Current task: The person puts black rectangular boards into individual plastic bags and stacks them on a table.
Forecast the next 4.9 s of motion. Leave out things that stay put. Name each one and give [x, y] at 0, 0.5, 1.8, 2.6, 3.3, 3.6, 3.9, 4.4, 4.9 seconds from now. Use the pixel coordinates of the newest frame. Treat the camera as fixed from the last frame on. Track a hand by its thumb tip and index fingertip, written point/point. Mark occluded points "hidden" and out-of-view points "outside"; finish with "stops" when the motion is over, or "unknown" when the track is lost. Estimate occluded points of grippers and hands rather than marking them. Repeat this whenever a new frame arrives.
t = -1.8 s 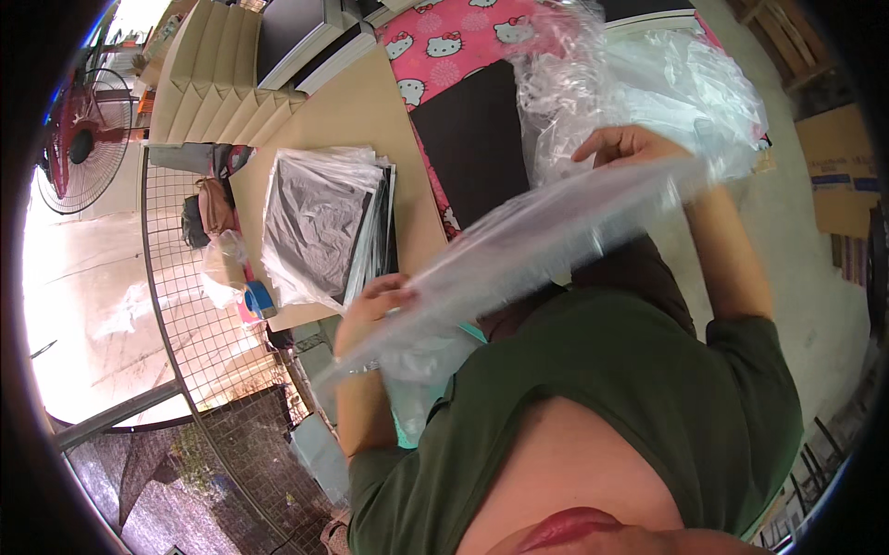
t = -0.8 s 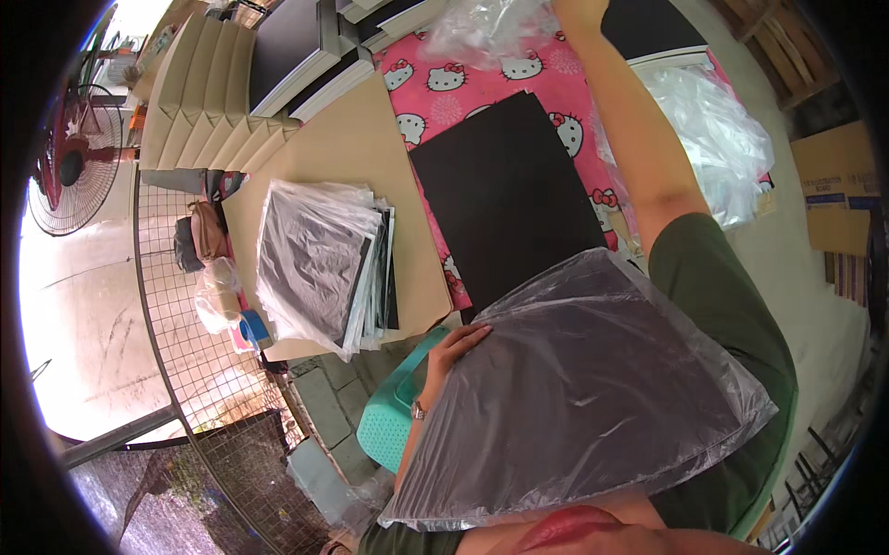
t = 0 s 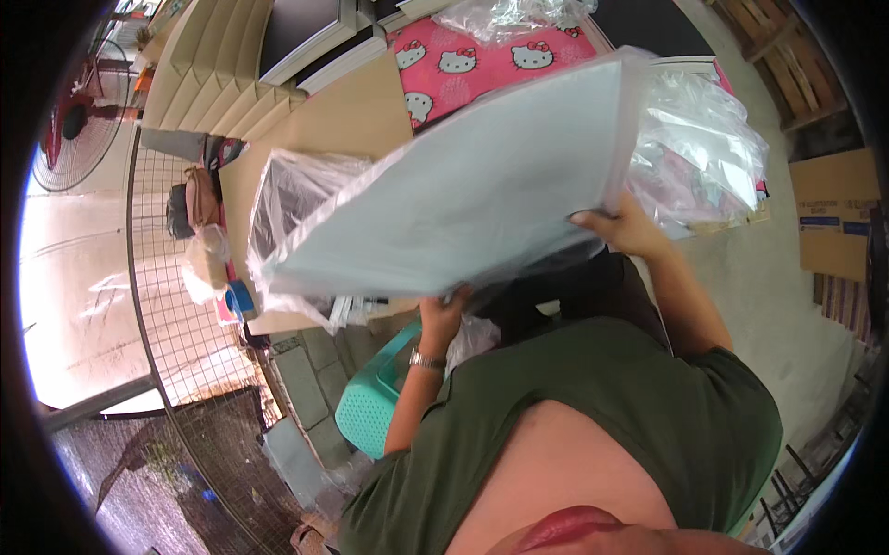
black and white board in plastic bag: [472, 194] [295, 215] [307, 236] stops
clear plastic bag: [472, 337] [416, 331] [492, 315] [501, 318] [517, 297] [495, 297] [526, 276] [499, 246] [488, 175]
left hand: [469, 287]/[465, 277] [343, 293]/[341, 297] [458, 301]/[417, 247] [480, 315]/[449, 258] [477, 278]/[461, 271] [437, 261]/[451, 254] [424, 304]/[436, 290] [362, 271]/[375, 245] [376, 202]/[396, 186]
right hand: [577, 220]/[571, 199] [378, 186]/[374, 164] [467, 286]/[456, 282] [477, 273]/[466, 263] [494, 240]/[497, 236] [475, 267]/[471, 272] [611, 173]/[584, 190] [552, 178]/[548, 185] [576, 136]/[557, 124]

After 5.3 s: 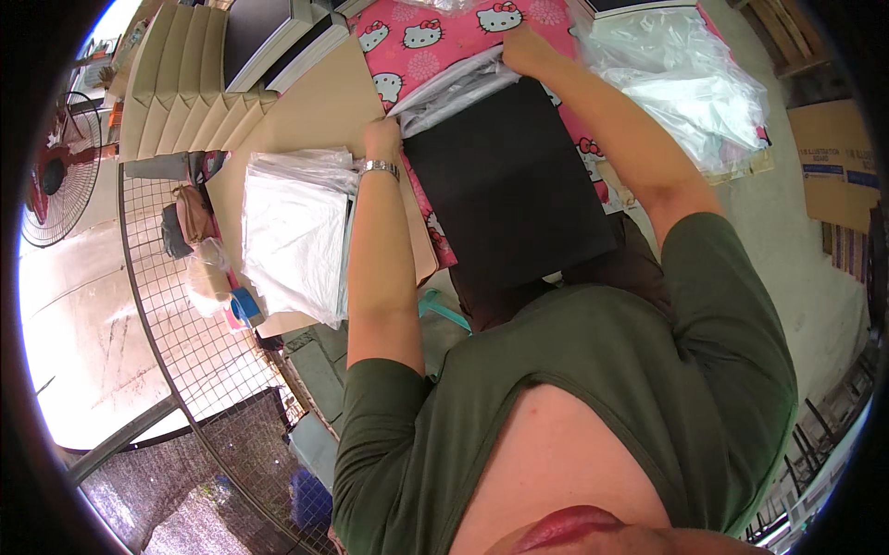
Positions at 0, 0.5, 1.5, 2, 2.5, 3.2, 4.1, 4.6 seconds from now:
clear plastic bag: [453, 90] [408, 115] [412, 120] [497, 225] [319, 223] [294, 244] stops
black and white board: [506, 180] [478, 209] [414, 115] [502, 218] [320, 221] [294, 244] stops
clear plastic bag: hidden hidden hidden hidden hidden hidden [628, 101] [604, 158]
left hand: [396, 116]/[399, 123] [342, 139]/[347, 147] [396, 213]/[407, 219] [485, 322]/[481, 333] [357, 318]/[363, 318] [329, 300]/[334, 302] [388, 293]/[392, 291] [558, 248]/[538, 178]
right hand: [505, 52]/[506, 42] [473, 67]/[476, 66] [567, 127]/[552, 117] [598, 263]/[597, 247] [454, 211]/[449, 189] [684, 8]/outside [655, 167]/[649, 126] [556, 248]/[532, 248]

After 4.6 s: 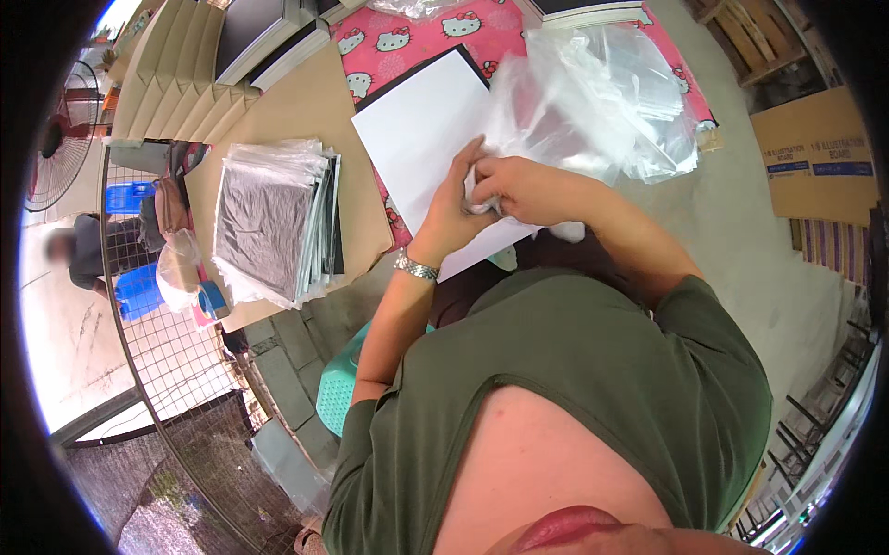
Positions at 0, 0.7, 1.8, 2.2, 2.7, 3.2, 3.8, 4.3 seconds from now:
clear plastic bag: [542, 125] [461, 213] [501, 207] [479, 211] [495, 224] [418, 247] [444, 139] [409, 116]
black and white board: [424, 146] [424, 146] [424, 146] [424, 146] [424, 146] [424, 146] [424, 146] [457, 182]
clear plastic bag: hidden hidden hidden hidden hidden hidden [407, 286] [385, 237]
left hand: [504, 208]/[483, 143] [394, 172]/[405, 167] [484, 184]/[469, 166] [409, 175]/[421, 176] [432, 209]/[437, 189] [318, 236]/[351, 209] [369, 189]/[378, 185] [346, 130]/[345, 129]
right hand: [502, 208]/[480, 208] [441, 133]/[447, 135] [451, 112]/[465, 141] [472, 126]/[481, 139] [447, 104]/[447, 125] [525, 205]/[521, 201] [481, 36]/[467, 34] [447, 69]/[455, 60]

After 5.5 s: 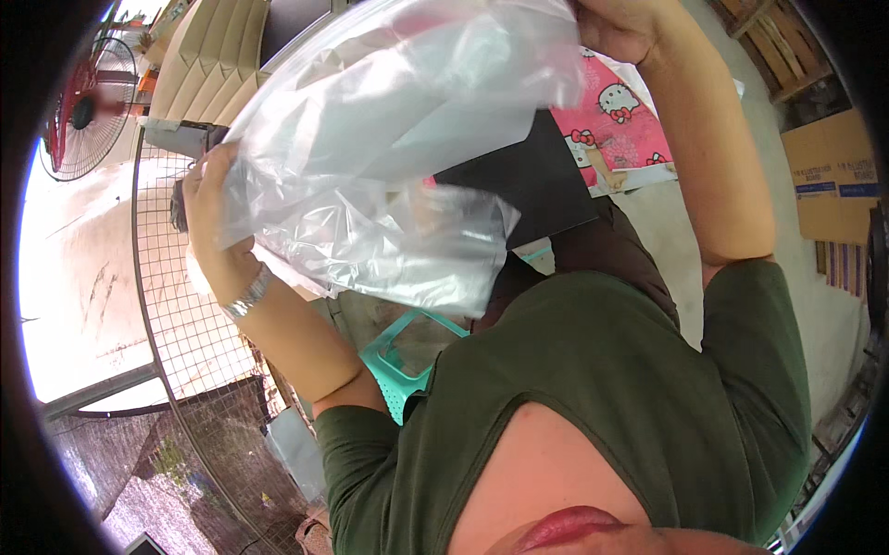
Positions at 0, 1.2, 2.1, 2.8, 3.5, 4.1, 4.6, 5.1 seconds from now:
clear plastic bag: [403, 90] [436, 132] [303, 200] stops
black and white board: [417, 104] [431, 125] [302, 200] stops
clear plastic bag: [389, 243] hidden [404, 335] [428, 259] [499, 242] [496, 231] [449, 286] [520, 174]
left hand: [219, 152]/[227, 150] [412, 222]/[428, 214] [316, 286]/[327, 289] [406, 237]/[387, 201] [454, 212]/[442, 192] [427, 197]/[428, 186] [339, 281]/[370, 250] [413, 233]/[433, 231]
right hand: outside [549, 129]/[544, 139] [362, 175]/[377, 171] [432, 198]/[408, 170] [465, 169]/[466, 172] [451, 151]/[449, 163] [526, 227]/[512, 225] [564, 79]/[547, 70]

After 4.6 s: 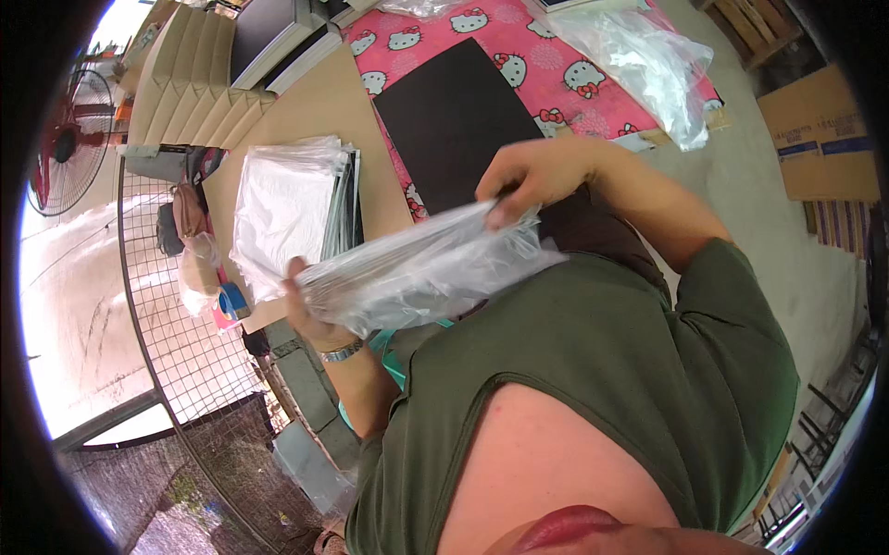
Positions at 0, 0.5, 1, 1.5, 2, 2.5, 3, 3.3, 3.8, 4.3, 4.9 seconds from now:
clear plastic bag: [424, 271] [482, 141] [428, 90] [424, 78] [403, 88] [346, 18] [406, 53] [389, 43] [440, 107] [457, 197] [277, 210]
black and white board: [456, 128] [456, 128] [456, 128] [475, 154] [463, 176] [416, 47] [458, 42] [408, 47] [445, 109] [457, 197] [277, 209]
left hand: [317, 277]/[346, 245] [388, 227]/[408, 224] [356, 126]/[358, 124] [363, 97]/[375, 101] [347, 123]/[355, 127] [226, 55]/[238, 72] [280, 144]/[289, 133] [343, 138]/[348, 141] [406, 211]/[411, 202] [426, 304]/[427, 304] [300, 287]/[303, 289]
right hand: [493, 203]/[480, 205] [514, 57]/[497, 51] [465, 53]/[460, 40] [455, 50]/[458, 47] [428, 48]/[435, 48] outside outside [511, 33]/[499, 28] [529, 139]/[537, 144] [564, 239]/[571, 232] [348, 177]/[336, 167]

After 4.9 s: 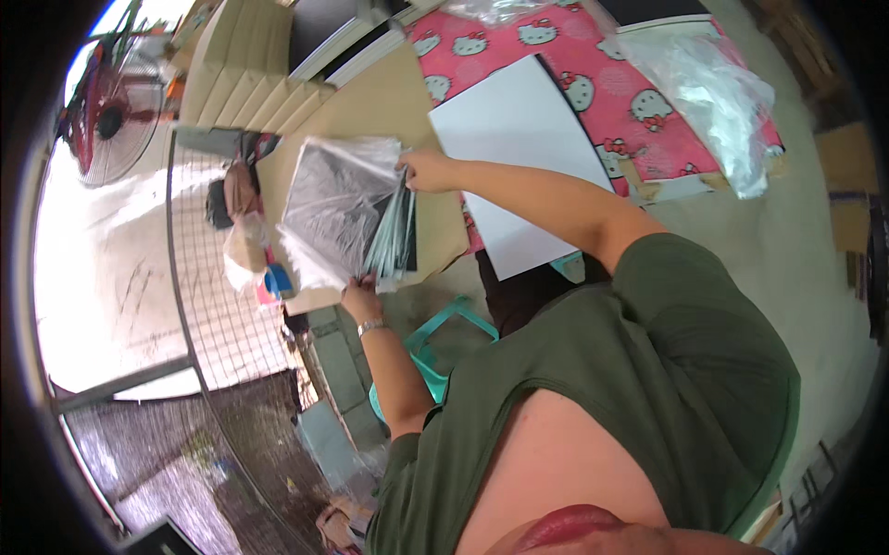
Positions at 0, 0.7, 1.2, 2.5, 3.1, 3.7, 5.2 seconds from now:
clear plastic bag: hidden hidden [683, 120] [574, 213] [555, 210] [535, 223] [495, 99]
black and white board: [517, 150] [517, 150] [517, 150] [517, 150] [517, 150] [517, 150] [538, 182]
left hand: [352, 278]/[355, 280] [421, 253]/[424, 253] [479, 222]/[476, 211] [502, 200]/[501, 184] [494, 191]/[468, 166] [406, 211]/[428, 200] [431, 111]/[432, 112]
right hand: [410, 182]/[399, 170] [645, 172]/[641, 158] [695, 93]/[695, 80] [519, 183]/[503, 164] [515, 139]/[511, 136] [577, 205]/[563, 211] [535, 58]/[539, 48]

